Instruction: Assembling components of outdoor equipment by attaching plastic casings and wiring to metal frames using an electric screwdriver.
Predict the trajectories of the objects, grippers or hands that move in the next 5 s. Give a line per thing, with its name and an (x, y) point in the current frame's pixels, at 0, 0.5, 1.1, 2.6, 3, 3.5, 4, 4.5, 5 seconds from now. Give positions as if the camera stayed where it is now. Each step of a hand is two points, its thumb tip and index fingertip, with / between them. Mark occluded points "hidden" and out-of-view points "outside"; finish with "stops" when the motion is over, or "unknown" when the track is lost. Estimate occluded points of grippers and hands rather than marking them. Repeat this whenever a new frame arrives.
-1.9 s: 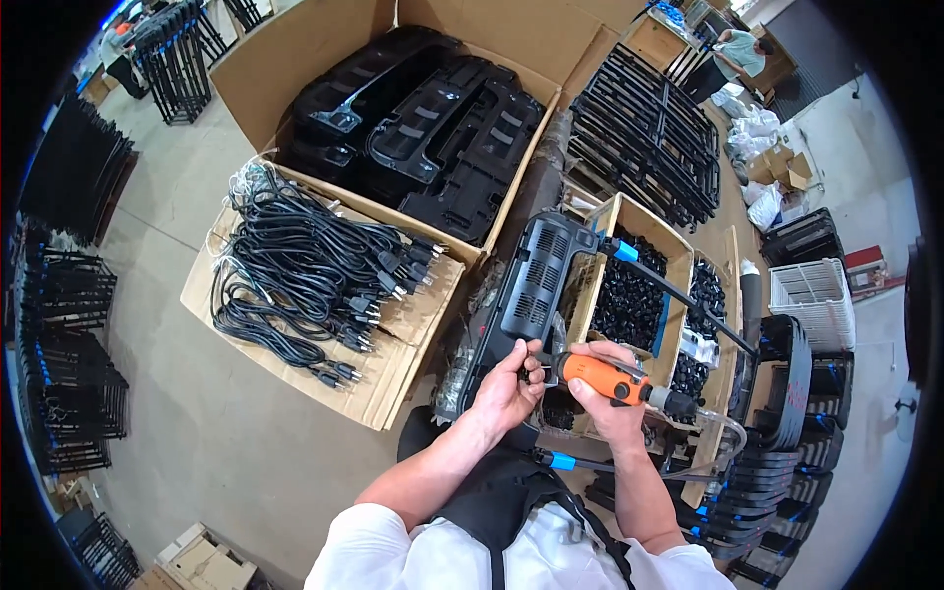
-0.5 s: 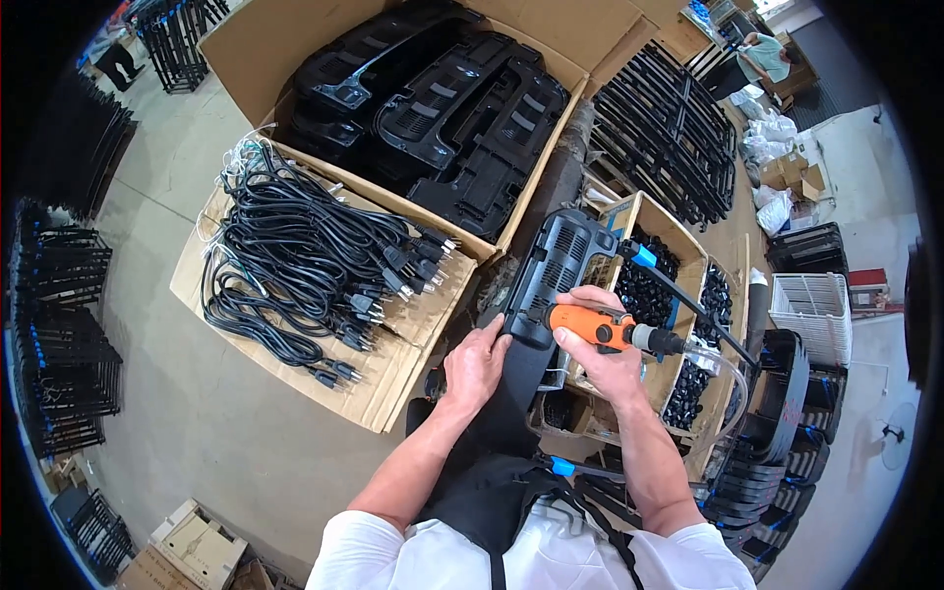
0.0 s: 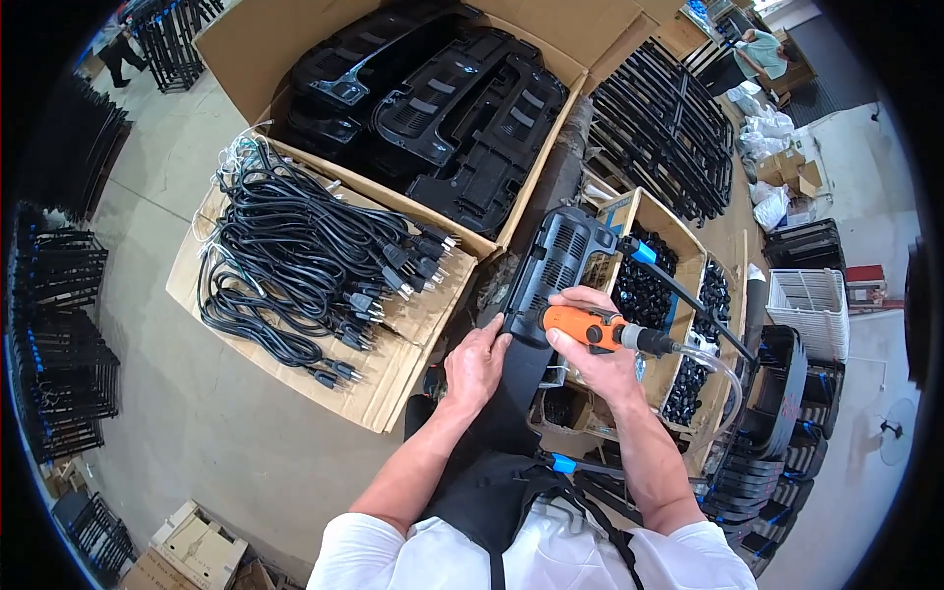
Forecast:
orange electric screwdriver: (590, 327) (566, 325) (592, 332) (619, 502) (605, 505) (590, 491) (574, 479) (583, 499) (572, 502)
left hand: (507, 339)/(500, 317) (507, 338)/(501, 317) (492, 333)/(494, 323) (523, 466)/(534, 469) (520, 459)/(533, 461) (524, 466)/(536, 474) (519, 459)/(524, 457) (504, 442)/(512, 452) (497, 436)/(511, 442)
right hand: (553, 337)/(567, 295) (534, 336)/(539, 306) (552, 340)/(567, 295) (595, 511)/(610, 483) (576, 511)/(594, 487) (564, 494)/(579, 468) (549, 485)/(554, 463) (551, 503)/(564, 476) (539, 505)/(551, 478)

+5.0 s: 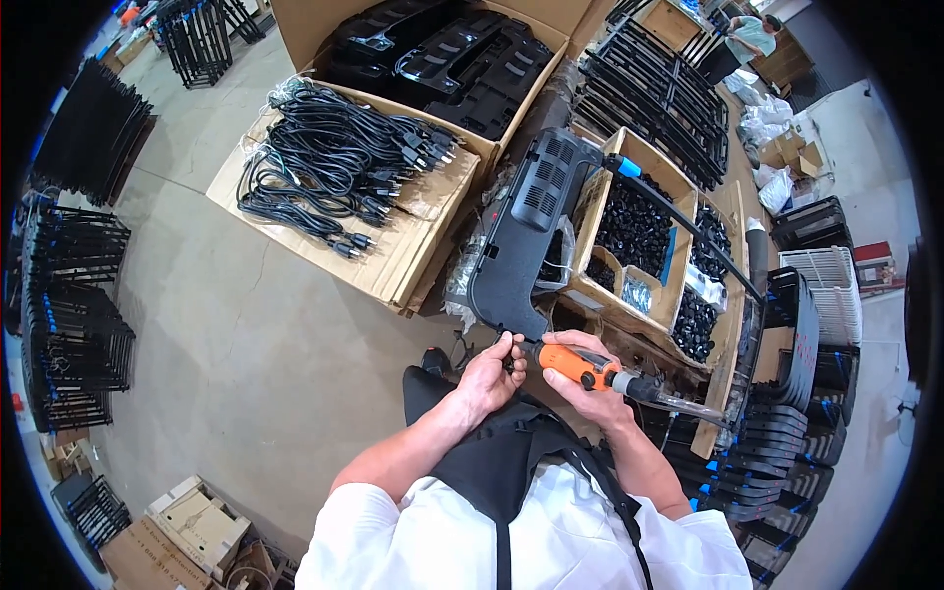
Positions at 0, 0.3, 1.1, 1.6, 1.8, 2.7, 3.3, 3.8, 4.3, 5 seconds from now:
orange electric screwdriver: (584, 369) (568, 353) (543, 333) (566, 321) (571, 312) (546, 281) (561, 286) (574, 307) (552, 297) (523, 281)
left hand: (505, 332)/(519, 339) (501, 333)/(518, 340) (504, 346)/(519, 353) (483, 310)/(494, 317) (485, 296)/(497, 303) (492, 305)/(514, 310) (485, 289)/(509, 297) (497, 282)/(508, 289) (495, 293)/(512, 293) (502, 310)/(515, 318)
right hand: (550, 376)/(558, 339) (539, 360)/(546, 324) (516, 346)/(519, 312) (530, 334)/(537, 294) (535, 324)/(545, 283) (515, 289)/(523, 252) (526, 295)/(537, 256) (537, 313)/(552, 274) (521, 301)/(531, 264) (497, 289)/(497, 260)

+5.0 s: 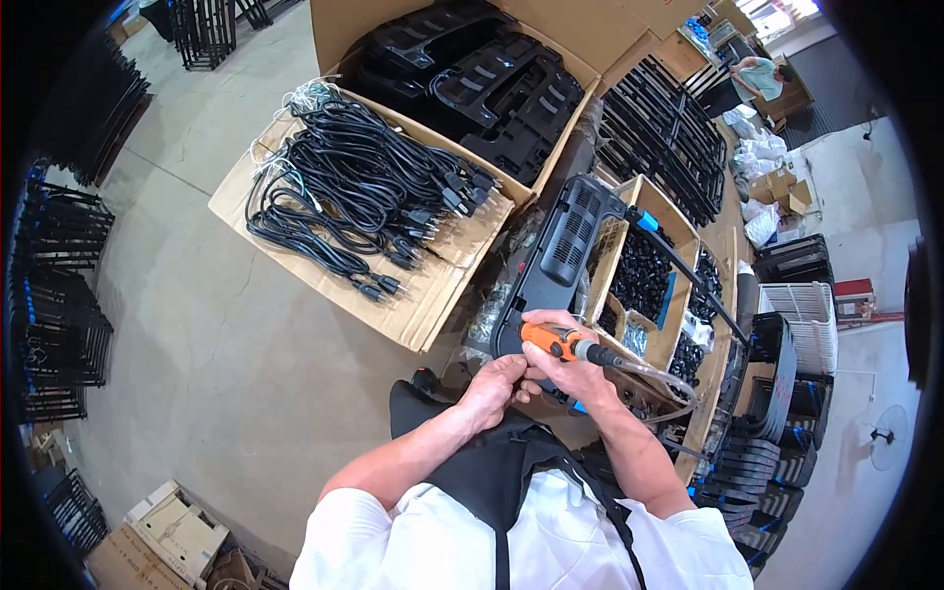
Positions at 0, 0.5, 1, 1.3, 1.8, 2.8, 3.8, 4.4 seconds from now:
orange electric screwdriver: (556, 341) (594, 363) (643, 360) (672, 318) (694, 211) (663, 192) (682, 199) (649, 173)
left hand: (523, 358)/(535, 367) (498, 333)/(508, 343) (550, 313)/(561, 319) (579, 290)/(594, 296) (597, 305)/(604, 309) (612, 261)/(613, 264) (601, 204)/(612, 206) (615, 237)/(625, 246)
right hand: (529, 346)/(532, 318) (558, 369)/(573, 332) (614, 360)/(630, 329) (651, 319)/(661, 293) (677, 211)/(682, 194) (647, 200)/(649, 187) (665, 202)/(666, 181) (630, 179)/(634, 160)

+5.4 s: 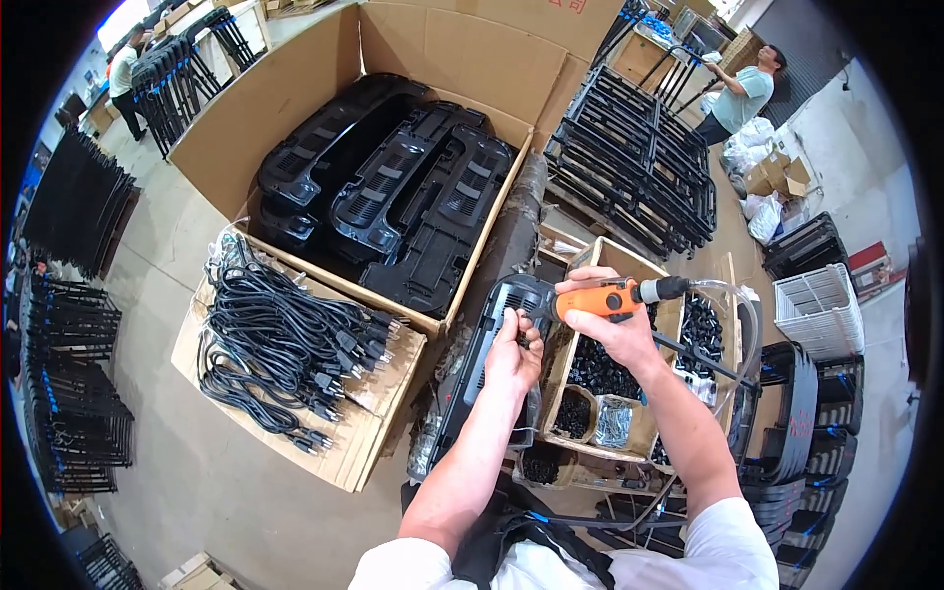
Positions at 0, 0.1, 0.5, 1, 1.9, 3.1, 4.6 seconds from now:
orange electric screwdriver: (603, 299) (603, 304) (588, 301) (537, 275) (624, 312) (721, 470) (643, 378)
left hand: (507, 309)/(520, 312) (508, 307)/(522, 310) (505, 310)/(523, 310) (531, 374)/(548, 373) (526, 437)/(541, 440) (593, 348)/(593, 335) (556, 463)/(560, 455)
right hand: (571, 316)/(575, 275) (570, 320)/(575, 278) (555, 316)/(560, 274) (513, 295)/(516, 267) (585, 321)/(593, 282) (702, 470)/(711, 453) (600, 411)/(598, 408)

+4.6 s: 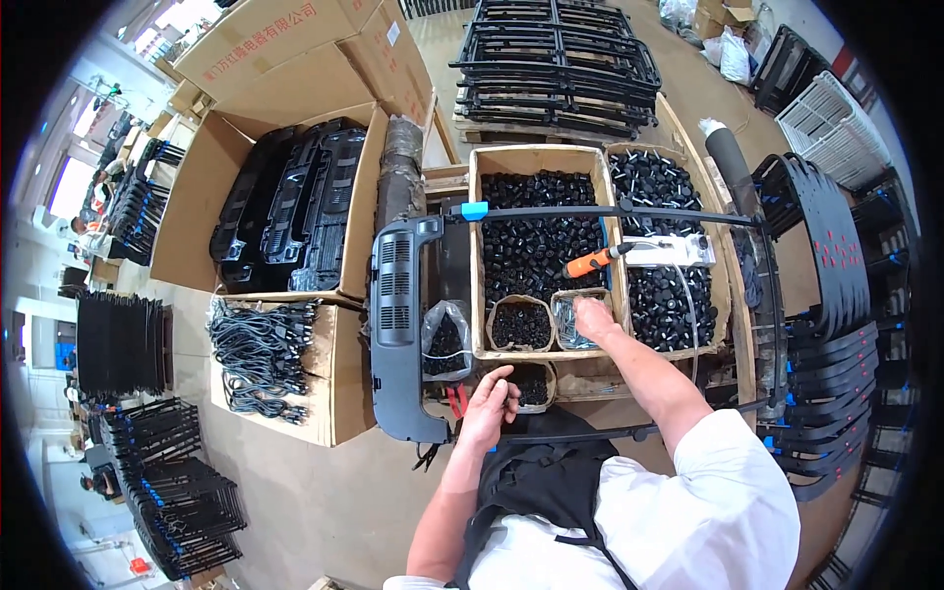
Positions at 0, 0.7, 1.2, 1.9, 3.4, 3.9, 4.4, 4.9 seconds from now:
left hand: (503, 380)/(511, 372) (508, 376)/(515, 370) (498, 382)/(507, 377) (447, 380)/(464, 386) (430, 387)/(443, 384) (435, 377)/(453, 380) (424, 367)/(450, 366) (449, 404)/(470, 400)
right hand: (579, 315)/(578, 313) (515, 350)/(512, 353) (496, 370)/(499, 371) (451, 389)/(441, 375) (417, 365)/(412, 353) (435, 374)/(430, 364) (409, 324)/(407, 309) (389, 274)/(386, 261)

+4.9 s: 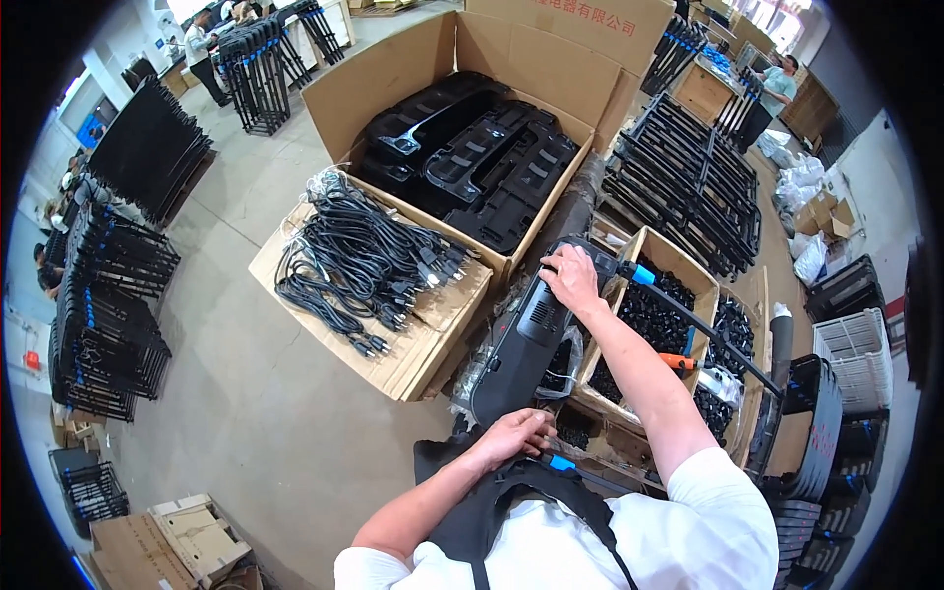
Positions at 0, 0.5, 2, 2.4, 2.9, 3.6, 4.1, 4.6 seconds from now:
orange electric screwdriver: (677, 361) (677, 361) (677, 361) (677, 361) (677, 361) (677, 361) (660, 351) (666, 351)
handful of small black screws: hidden hidden hidden hidden (590, 375) (593, 381) (579, 414) (571, 413)
left hand: (543, 417)/(554, 422) (558, 420)/(566, 424) (584, 389)/(586, 392) (591, 372)/(592, 379) (586, 357)/(583, 362) (594, 365)/(600, 368) (583, 395)/(591, 395) (576, 390)/(584, 392)
right hand: (544, 275)/(546, 263) (542, 273)/(544, 264) (581, 382)/(578, 374) (578, 380)/(576, 378) (600, 383)/(598, 379) (639, 372)/(639, 367) (642, 349)/(650, 347) (645, 347)/(659, 342)

